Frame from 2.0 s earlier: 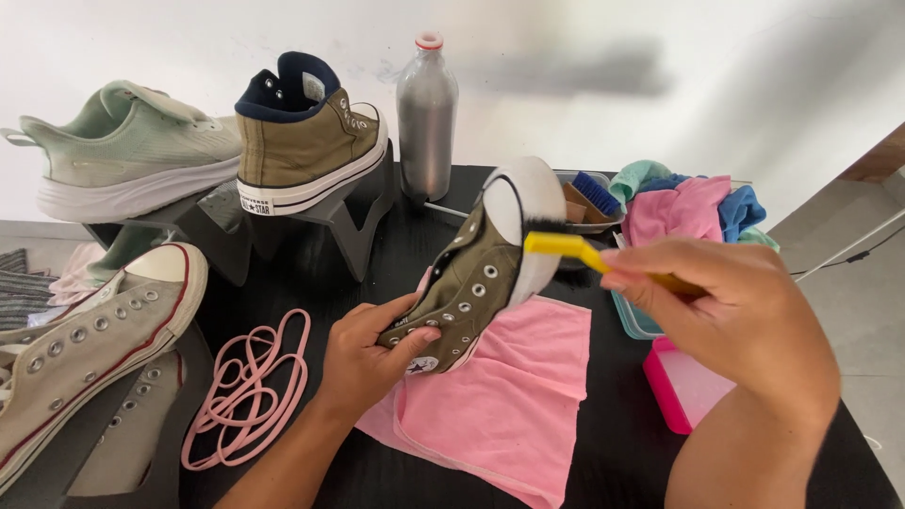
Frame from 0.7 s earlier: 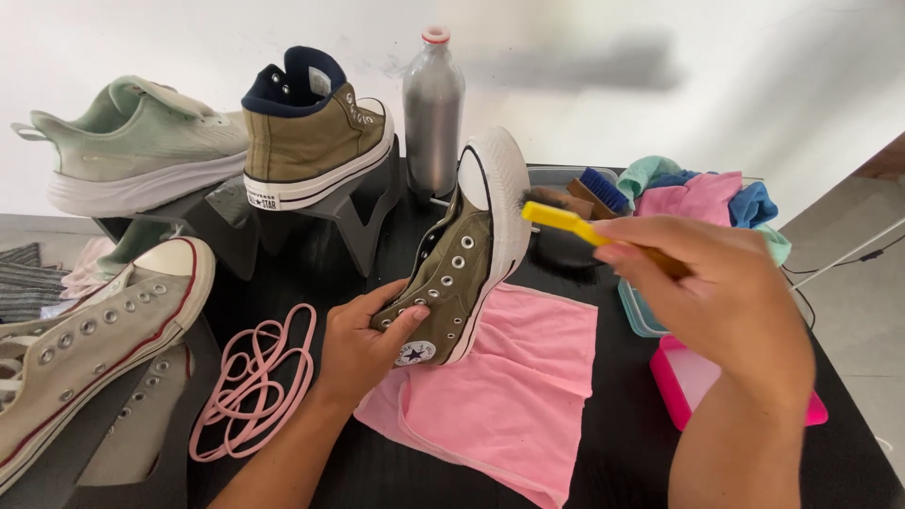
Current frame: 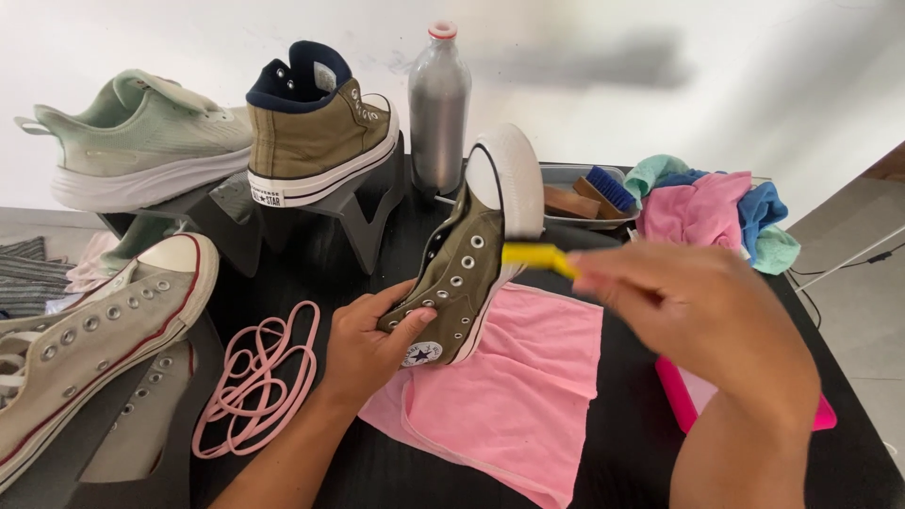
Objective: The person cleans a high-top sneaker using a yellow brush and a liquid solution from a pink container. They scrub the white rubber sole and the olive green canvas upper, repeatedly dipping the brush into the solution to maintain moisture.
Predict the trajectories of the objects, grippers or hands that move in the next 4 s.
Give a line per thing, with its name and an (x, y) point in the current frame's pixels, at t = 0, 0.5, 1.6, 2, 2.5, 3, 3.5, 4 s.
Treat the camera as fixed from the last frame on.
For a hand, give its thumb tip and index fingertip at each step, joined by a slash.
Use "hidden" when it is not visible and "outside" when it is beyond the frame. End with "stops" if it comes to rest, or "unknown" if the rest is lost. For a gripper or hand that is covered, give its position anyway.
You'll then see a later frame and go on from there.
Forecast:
olive green high-top sneaker: (470, 256) (471, 258) (471, 259) (484, 273) (483, 272) (478, 273) (490, 286) (478, 275)
yellow brush with black bristles: (583, 270) (589, 271) (590, 263) (611, 278) (639, 288) (634, 258) (672, 251) (644, 279)
left hand: (432, 314)/(418, 283) (434, 320)/(416, 286) (434, 320)/(418, 287) (436, 330)/(425, 292) stops
right hand: (592, 288)/(571, 262) (596, 289)/(578, 262) (599, 283)/(583, 257) (623, 298)/(614, 271) (659, 299)/(634, 275) (647, 270)/(635, 245) (684, 262)/(686, 238) (663, 289)/(644, 265)

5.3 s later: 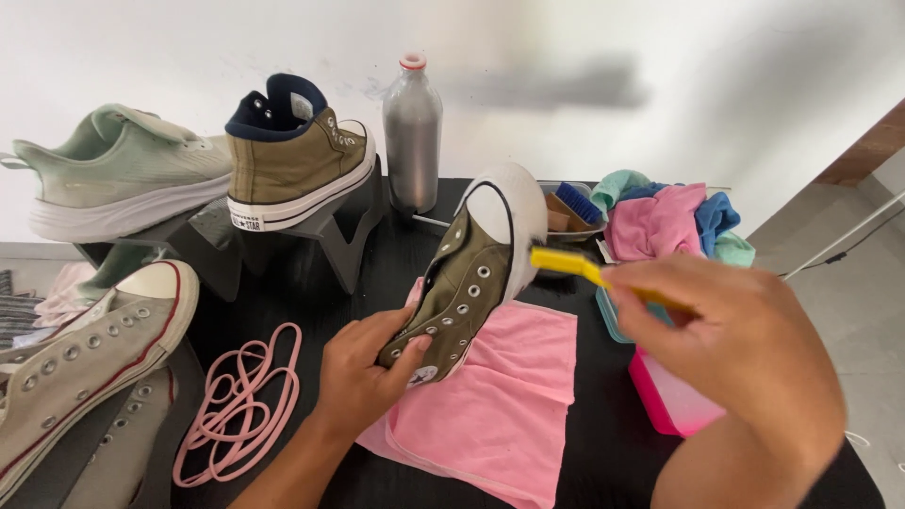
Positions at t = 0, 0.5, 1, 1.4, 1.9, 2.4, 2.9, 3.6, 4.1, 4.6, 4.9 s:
olive green high-top sneaker: (470, 283) (469, 280) (446, 281) (445, 281) (443, 279) (456, 290) stops
yellow brush with black bristles: (611, 280) (602, 257) (559, 300) (558, 301) (554, 297) (574, 275) (567, 298) (578, 277) (563, 302) (571, 272) (581, 280)
left hand: (423, 339)/(413, 312) (409, 333)/(409, 303) (388, 317)/(400, 298) (387, 317)/(399, 298) (387, 315)/(399, 297) (394, 324)/(407, 301) stops
right hand: (621, 294)/(608, 289) (608, 268)/(602, 252) (569, 311)/(553, 302) (564, 313)/(549, 300) (563, 311)/(549, 300) (588, 290)/(576, 272) (580, 306)/(561, 305) (595, 293)/(570, 268) (578, 320)/(548, 291) (586, 287)/(566, 261) (600, 293)/(573, 271)

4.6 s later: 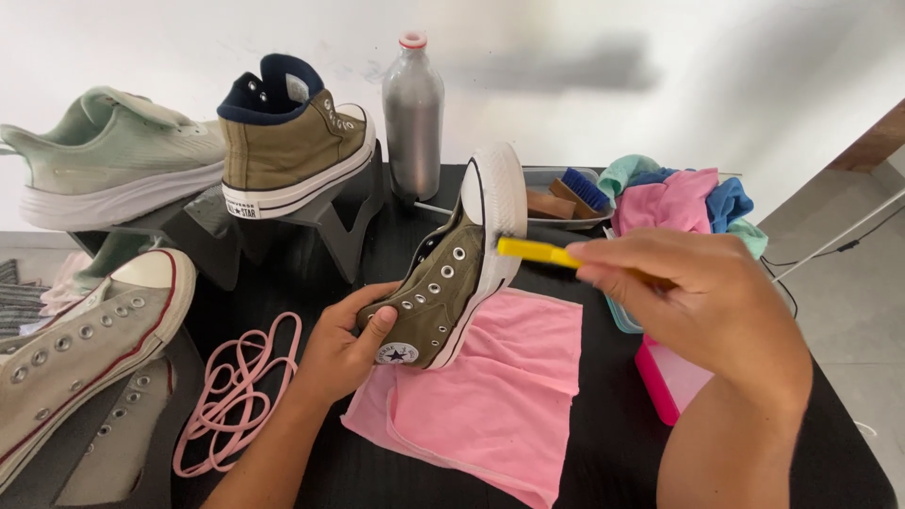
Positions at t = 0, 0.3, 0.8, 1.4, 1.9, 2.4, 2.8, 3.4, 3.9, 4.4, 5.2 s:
olive green high-top sneaker: (455, 271) (458, 276) (467, 283) (468, 291) (436, 294) (430, 295) (428, 301) (474, 346) (448, 326) (438, 291) (429, 269)
yellow brush with black bristles: (580, 262) (590, 270) (624, 260) (632, 214) (602, 226) (559, 240) (552, 243) (559, 235) (609, 272) (633, 242) (607, 259)
left hand: (392, 310)/(407, 289) (394, 312)/(409, 292) (399, 320)/(413, 297) (396, 322)/(414, 302) (374, 310)/(399, 299) (373, 309)/(401, 301) (376, 312)/(408, 307) (398, 339)/(420, 320) (382, 320)/(404, 311) (381, 305)/(399, 298) (377, 281)/(392, 291)
right hand: (595, 277)/(574, 250) (609, 283)/(582, 260) (646, 278)/(628, 250) (655, 220)/(638, 201) (631, 233)/(624, 220) (581, 246)/(578, 236) (577, 251)/(578, 242) (582, 242)/(581, 236) (629, 287)/(628, 257) (650, 252)/(657, 233) (614, 259)/(621, 258)

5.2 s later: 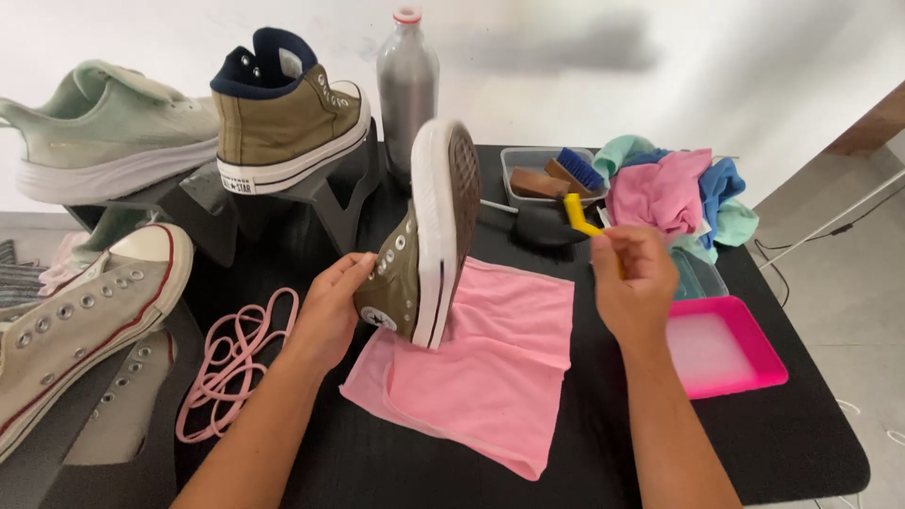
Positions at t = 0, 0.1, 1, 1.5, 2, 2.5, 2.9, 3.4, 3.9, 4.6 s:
olive green high-top sneaker: (421, 246) (419, 239) (459, 305) (429, 326) (422, 326) (420, 325) (422, 326) (424, 325) (412, 325) (408, 312)
yellow brush with black bristles: (597, 235) (586, 236) (623, 227) (518, 358) (514, 299) (502, 312) (505, 309) (551, 268) (732, 314) (704, 320)
left hand: (371, 259)/(385, 268) (368, 246)/(384, 272) (412, 187)/(412, 235) (371, 221)/(377, 272) (335, 234)/(379, 223) (358, 233)/(365, 234) (359, 230)/(368, 244) (364, 232)/(374, 242) (363, 241)/(375, 253) (356, 238)/(368, 254)
right hand: (603, 235)/(610, 234) (588, 233)/(596, 231) (630, 224)/(638, 225) (518, 365)/(512, 351) (517, 306)/(514, 305) (504, 314)/(504, 309) (505, 309)/(507, 313) (542, 275)/(555, 272) (730, 304)/(742, 332) (692, 320)/(679, 325)

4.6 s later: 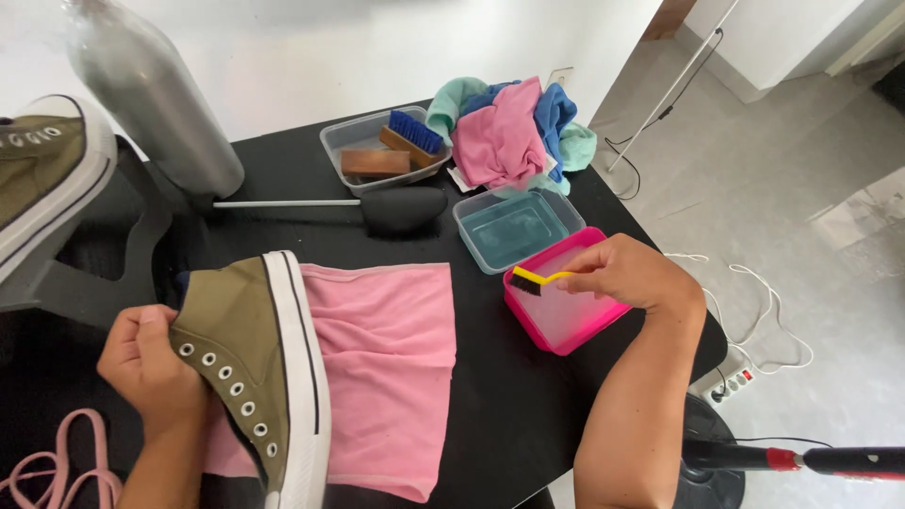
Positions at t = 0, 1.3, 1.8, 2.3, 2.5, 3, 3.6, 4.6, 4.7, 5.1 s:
olive green high-top sneaker: (264, 373) (268, 378) (271, 382) (275, 391) (281, 391) stops
yellow brush with black bristles: (568, 276) (571, 289) (566, 281) (571, 278) (592, 272) (354, 293) (353, 317) (340, 417) (338, 398) (344, 416)
left hand: (151, 315)/(180, 328) (160, 312)/(184, 325) (158, 311)/(183, 325) (158, 309)/(180, 324) (162, 308)/(184, 325) (165, 309)/(191, 327) (191, 306)/(212, 319) (173, 307)/(179, 351) stops
right hand: (558, 280)/(549, 286) (561, 296)/(545, 288) (563, 286)/(551, 284) (564, 290)/(562, 276) (584, 286)/(571, 267) (344, 317)/(340, 303) (348, 339)/(346, 336) (325, 450)/(340, 452) (333, 423)/(339, 431) (336, 453)/(346, 454)

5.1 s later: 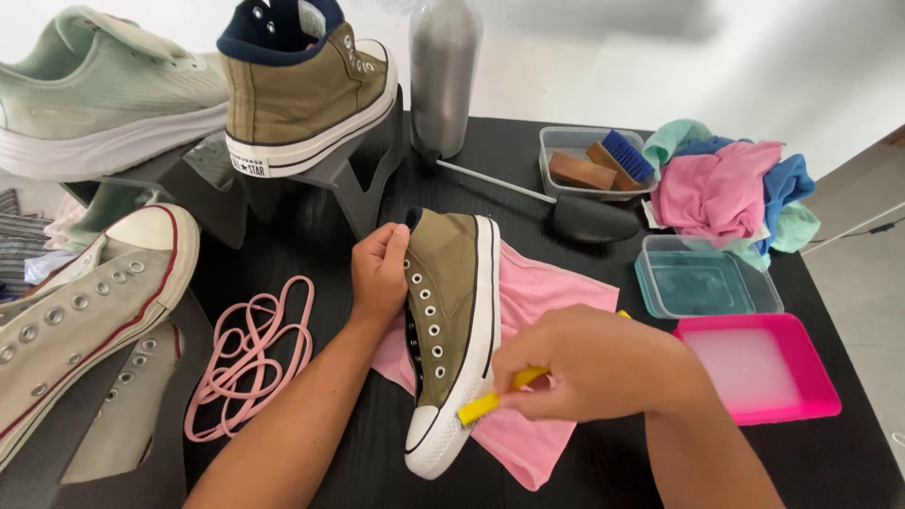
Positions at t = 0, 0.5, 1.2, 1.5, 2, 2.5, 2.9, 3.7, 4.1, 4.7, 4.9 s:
yellow brush with black bristles: (529, 375) (530, 387) (561, 297) (542, 311) (534, 271) (530, 251) (539, 249) (539, 250) (530, 229) (525, 218) (527, 233)
left hand: (402, 228)/(391, 262) (403, 229)/(390, 265) (403, 227)/(391, 263) (401, 228)/(408, 260) (399, 227)/(406, 260) (395, 227)/(406, 261) (390, 226)/(411, 255) (394, 228)/(409, 259) stops
right hand: (514, 402)/(519, 407) (500, 419)/(517, 428) (539, 306)/(534, 316) (524, 330)/(522, 329) (524, 282)/(516, 277) (519, 259)/(512, 260) (526, 257)/(523, 259) (526, 259)/(522, 261) (507, 230)/(505, 228) (505, 223)/(505, 225) (509, 237)/(513, 242)

